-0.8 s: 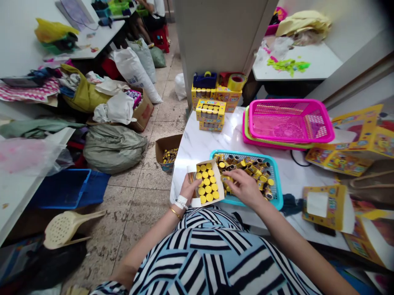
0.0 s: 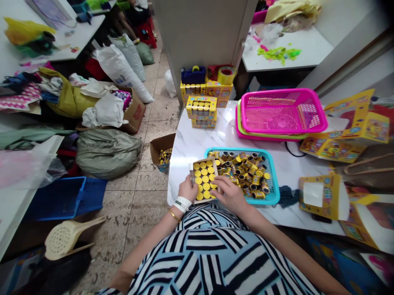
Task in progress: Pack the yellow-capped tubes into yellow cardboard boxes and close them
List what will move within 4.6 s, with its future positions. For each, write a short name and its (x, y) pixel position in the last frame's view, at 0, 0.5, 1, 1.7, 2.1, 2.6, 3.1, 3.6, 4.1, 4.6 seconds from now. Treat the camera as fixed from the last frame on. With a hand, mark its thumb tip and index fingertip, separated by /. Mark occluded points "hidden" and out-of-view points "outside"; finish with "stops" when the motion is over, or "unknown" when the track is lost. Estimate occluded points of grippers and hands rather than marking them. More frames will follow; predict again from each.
yellow-capped tube: hidden hidden hidden (230, 172) (224, 176) (222, 176) (218, 180) hidden hidden hidden
yellow-capped tube: hidden hidden hidden hidden hidden hidden hidden hidden (230, 165) (213, 170)
left hand: (198, 184)/(194, 175) (194, 178)/(191, 169) (192, 180)/(190, 182) stops
right hand: (214, 188)/(214, 183) (223, 184)/(224, 181) (227, 187)/(227, 185) (230, 174)/(227, 167) (225, 179)/(221, 175) (221, 181)/(218, 172) (223, 182)/(222, 182) (229, 189)/(228, 189) (228, 169)/(226, 158) (212, 175)/(210, 168)

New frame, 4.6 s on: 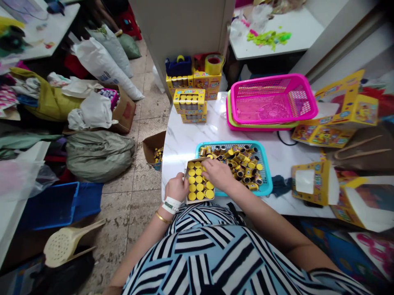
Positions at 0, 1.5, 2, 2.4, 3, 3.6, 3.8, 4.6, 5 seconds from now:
yellow-capped tube: hidden hidden hidden (236, 152) (208, 180) hidden hidden hidden hidden
right hand: (203, 172)/(201, 165) (202, 169)/(202, 164) (205, 165)/(203, 158) (237, 153)/(237, 148) (210, 182)/(203, 177) (229, 184)/(234, 181) (223, 179)/(223, 172) (219, 165)/(222, 165) (219, 171)/(219, 159)

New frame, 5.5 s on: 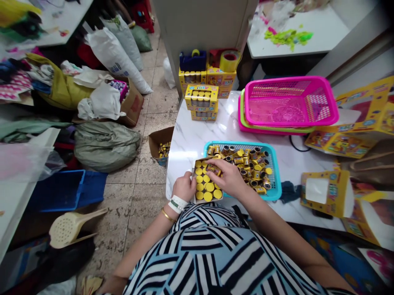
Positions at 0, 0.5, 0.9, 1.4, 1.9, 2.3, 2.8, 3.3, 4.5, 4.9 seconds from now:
yellow-capped tube: hidden hidden (234, 167) (216, 162) (204, 166) hidden hidden hidden hidden hidden
yellow-capped tube: hidden hidden hidden hidden hidden (236, 154) (230, 159) hidden (219, 163) hidden
right hand: (209, 172)/(205, 164) (229, 164)/(231, 163) (232, 177)/(230, 170) (221, 168)/(215, 153) (206, 170)/(205, 164) (237, 156)/(237, 153) (227, 159)/(228, 156) unknown

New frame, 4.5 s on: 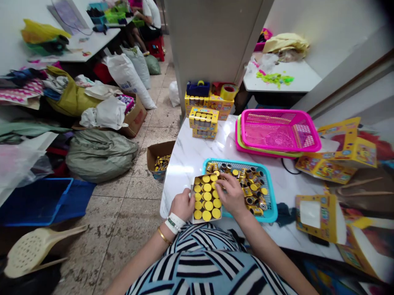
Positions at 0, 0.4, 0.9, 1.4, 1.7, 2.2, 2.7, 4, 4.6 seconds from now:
yellow-capped tube: hidden hidden hidden (220, 200) (198, 212) (199, 213) hidden hidden hidden
right hand: (219, 186)/(217, 183) (240, 204)/(240, 203) (243, 206)/(239, 203) (221, 206)/(218, 188) (198, 220)/(198, 216) (198, 218)/(198, 211) (233, 197)/(234, 197) (224, 192)/(221, 190) (228, 193)/(227, 187)

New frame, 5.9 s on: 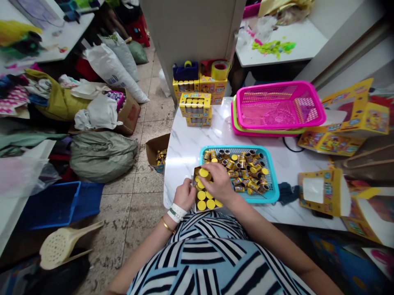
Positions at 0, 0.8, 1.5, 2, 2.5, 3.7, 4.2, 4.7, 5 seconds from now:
yellow cardboard box with window lid: (208, 188) (209, 187) (206, 190) (194, 193) (181, 186) (179, 188) stops
left hand: (193, 186)/(194, 185) (194, 186)/(195, 184) (193, 187)/(194, 185) (179, 191)/(181, 192) (174, 193)/(174, 193) (165, 174)/(174, 169) (171, 179)/(171, 169) (162, 187)/(169, 180) (160, 198)/(168, 186)
right hand: (203, 177)/(202, 169) (233, 182)/(232, 183) (197, 176)/(193, 163) (201, 180)/(202, 177) (180, 173)/(180, 172) (196, 196)/(199, 188) (191, 190)/(197, 184) stops

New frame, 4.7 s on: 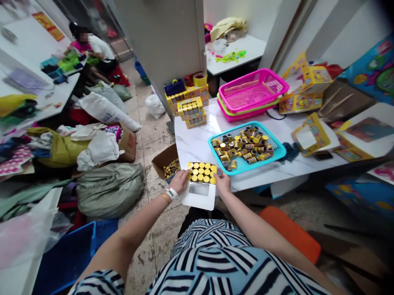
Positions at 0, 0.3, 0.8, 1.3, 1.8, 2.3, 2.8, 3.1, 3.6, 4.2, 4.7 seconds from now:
yellow cardboard box with window lid: (201, 177) (202, 177) (202, 172) (202, 174) (201, 171) stops
left hand: (187, 177)/(190, 170) (188, 188)/(191, 175) (191, 173)/(188, 167) (188, 174)/(187, 175) (190, 176)/(187, 174) (192, 173)/(189, 177) (192, 168)/(191, 160) (197, 170)/(197, 159) (199, 171)/(199, 162) (201, 166)/(202, 160) (200, 162)/(201, 162)
right hand: (215, 172)/(218, 169) (214, 172)/(217, 167) (212, 179)/(215, 172) (211, 180)/(217, 179) (211, 178)/(216, 182) (211, 177)/(215, 182) (210, 172)/(219, 164) (207, 171)/(210, 159) (208, 170)/(210, 163) (208, 169)/(210, 162) (209, 164)/(209, 163)

